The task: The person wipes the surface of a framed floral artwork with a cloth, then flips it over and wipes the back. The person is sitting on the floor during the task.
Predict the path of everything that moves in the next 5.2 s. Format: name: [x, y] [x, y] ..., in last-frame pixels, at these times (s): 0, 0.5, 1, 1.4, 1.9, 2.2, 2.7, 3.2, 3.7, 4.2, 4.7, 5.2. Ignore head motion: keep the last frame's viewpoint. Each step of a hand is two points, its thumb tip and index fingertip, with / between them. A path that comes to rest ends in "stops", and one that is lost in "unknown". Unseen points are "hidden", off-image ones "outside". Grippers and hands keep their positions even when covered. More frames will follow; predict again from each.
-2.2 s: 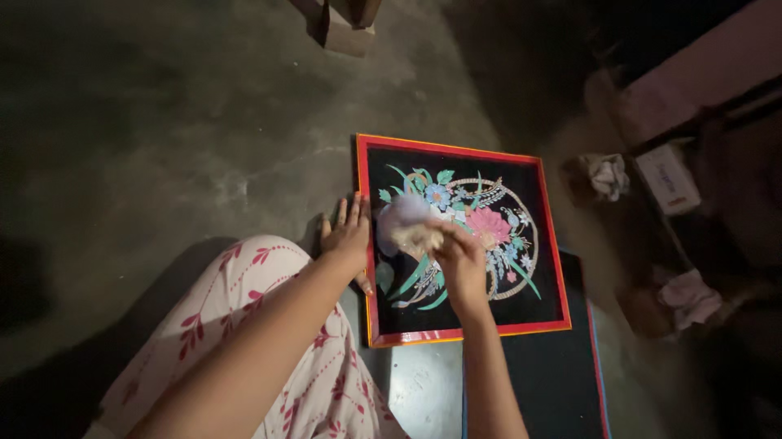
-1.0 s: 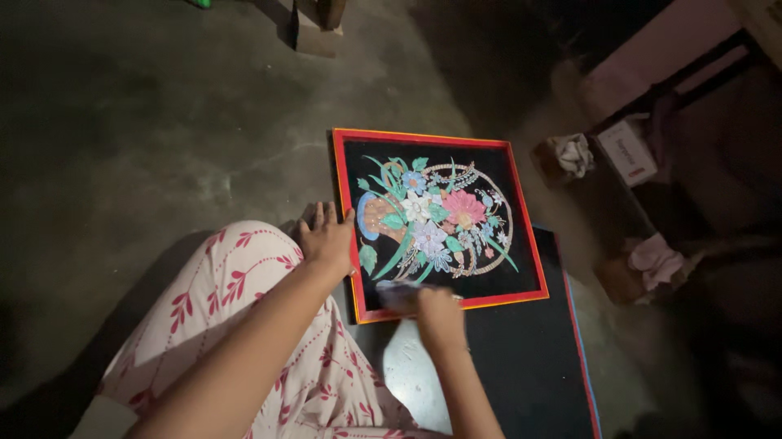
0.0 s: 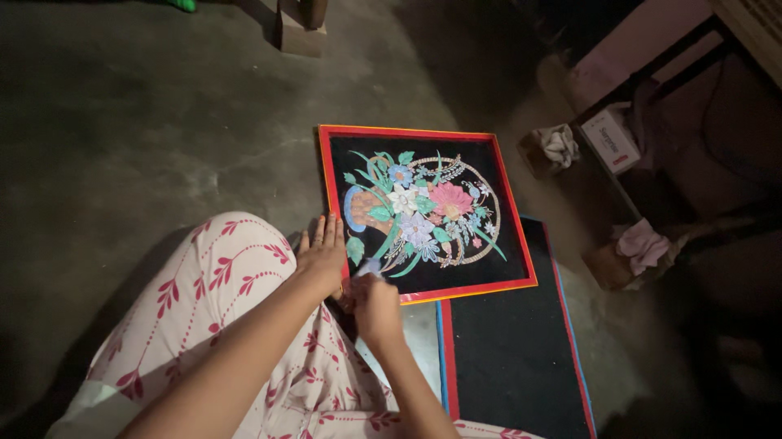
small lavender and cream cloth: [365, 274] [429, 264] [424, 237] [363, 274] [352, 265] [355, 284] [434, 310] [370, 276] [360, 283] [416, 269] [487, 268] [360, 254]
left hand: [336, 300]/[337, 216] [342, 313]/[335, 218] [341, 312]/[334, 218] [335, 297]/[336, 216] [336, 300]/[335, 216] [336, 301]/[333, 219] [341, 315]/[334, 218] [341, 309]/[334, 219] [342, 312]/[333, 218] [351, 308]/[345, 228] stops
right hand: [364, 289]/[359, 290] [419, 273]/[416, 266] [436, 265]/[430, 269] [353, 288]/[358, 288] [355, 291]/[351, 281] [359, 295]/[355, 289] [448, 287]/[448, 292] [381, 296]/[372, 286] [365, 303]/[355, 293] [406, 276]/[407, 289] [486, 268]/[491, 260] [367, 273]/[362, 263]

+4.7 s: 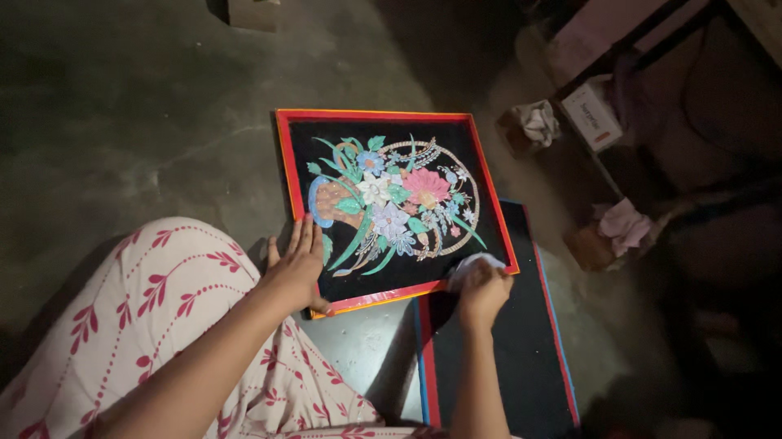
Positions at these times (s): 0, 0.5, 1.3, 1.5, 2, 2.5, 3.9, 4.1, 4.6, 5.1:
small lavender and cream cloth: [474, 268] [335, 257] [356, 240] [506, 260] [337, 230] [440, 221] [479, 237] [432, 215] [450, 231] [447, 222]
left hand: [326, 319]/[315, 224] [325, 313]/[308, 215] [322, 304]/[309, 205] [324, 301]/[308, 203] [325, 298]/[305, 207] [337, 275]/[314, 202] [343, 267]/[330, 210] stops
right hand: [472, 268]/[478, 260] [343, 278]/[337, 266] [379, 260]/[366, 252] [481, 272]/[481, 264] [357, 252]/[352, 251] [420, 238]/[418, 234] [478, 262]/[479, 249] [419, 245]/[419, 222] [461, 254]/[461, 244] [443, 247]/[448, 227]

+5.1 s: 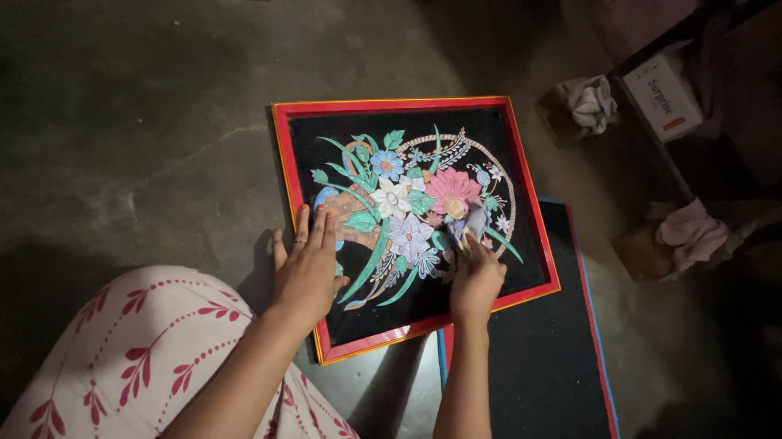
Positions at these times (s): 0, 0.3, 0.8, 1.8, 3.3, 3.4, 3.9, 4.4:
red-framed floral artwork: [414, 216] [414, 216] [414, 216] [414, 216] [421, 246] [424, 248] [431, 249] [426, 254]
small lavender and cream cloth: [469, 227] [386, 227] [478, 262] [421, 241] [448, 333] [451, 334] [440, 331] [429, 333]
left hand: [345, 280]/[328, 213] [345, 280]/[330, 213] [385, 301]/[394, 247] [387, 308]/[398, 256] [334, 290]/[325, 242] [330, 279]/[302, 226] [326, 289]/[322, 237] [373, 380]/[401, 313]
right hand: [463, 256]/[470, 233] [419, 250]/[408, 226] [484, 262]/[496, 278] [432, 259]/[422, 229] [439, 323]/[459, 338] [437, 325]/[457, 336] [425, 324]/[455, 333] [439, 309]/[444, 316]

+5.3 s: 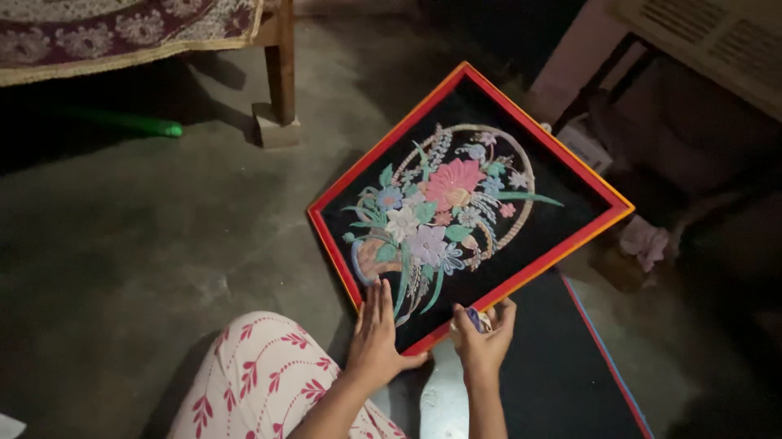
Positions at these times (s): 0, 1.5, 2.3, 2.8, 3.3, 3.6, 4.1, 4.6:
red-framed floral artwork: [445, 213] [488, 233] [474, 216] [466, 213] [469, 213] [468, 211] [440, 247] [412, 283]
small lavender and cream cloth: [477, 320] [559, 340] [562, 312] [559, 310] [556, 313] [558, 313] [541, 317] [514, 333]
left hand: [427, 355]/[379, 280] [378, 219]/[364, 193] [340, 227]/[336, 208] [331, 220]/[328, 199] [333, 226]/[327, 200] [338, 225]/[326, 210] [333, 245]/[322, 234] [328, 261]/[321, 259]
right hand: [456, 308]/[487, 298] [541, 334]/[577, 304] [557, 296]/[606, 278] [553, 295]/[599, 277] [548, 295]/[588, 278] [548, 296]/[601, 273] [527, 306]/[555, 283] [499, 327]/[515, 310]

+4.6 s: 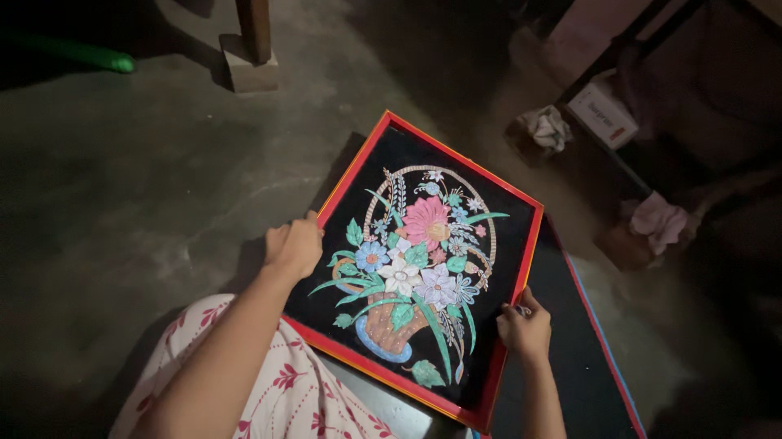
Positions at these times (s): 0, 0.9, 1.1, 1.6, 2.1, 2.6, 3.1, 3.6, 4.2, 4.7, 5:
small lavender and cream cloth: [520, 312] [491, 316] [489, 309] [475, 292] [490, 292] [467, 264] [470, 268] [477, 272] [481, 278] [486, 251] [475, 254]
left hand: [318, 231]/[310, 228] [319, 240]/[308, 231] [323, 242]/[308, 231] [338, 268]/[307, 229] [339, 267]/[308, 229] [337, 266]/[309, 230] [337, 266]/[308, 230] [336, 266]/[309, 229] [347, 267]/[335, 199] [352, 300]/[381, 234] [353, 301]/[382, 238]
right hand: [505, 305]/[523, 287] [501, 293]/[503, 310] [498, 293]/[508, 298] [476, 290]/[478, 287] [492, 289]/[496, 285] [471, 267]/[465, 259] [480, 275]/[469, 265] [485, 282]/[475, 264] [503, 271]/[495, 269] [484, 255]/[488, 240] [473, 256]/[473, 246]

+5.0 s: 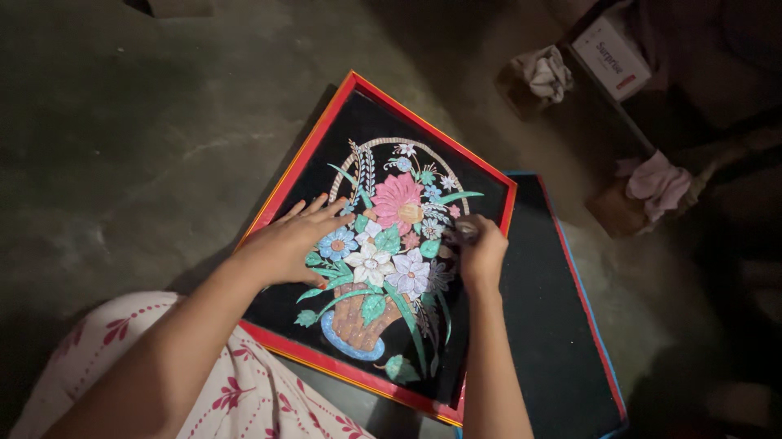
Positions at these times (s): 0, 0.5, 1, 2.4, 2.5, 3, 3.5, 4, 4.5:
small lavender and cream cloth: [463, 232] [460, 235] [475, 236] [411, 302] [405, 310] [350, 311] [339, 317] [339, 319] [333, 302]
left hand: [321, 290]/[356, 215] [318, 294]/[352, 216] [319, 286]/[351, 212] [293, 305]/[311, 255] [290, 281]/[292, 243] [203, 282]/[138, 300] [212, 280]/[147, 275] [177, 265]/[126, 286] [178, 272]/[139, 270]
right hand: [460, 234]/[461, 223] [473, 244]/[461, 223] [477, 241]/[477, 226] [413, 312]/[416, 292] [409, 310]/[416, 292] [357, 308]/[365, 289] [349, 318]/[355, 293] [348, 318]/[357, 293] [350, 317]/[332, 287]

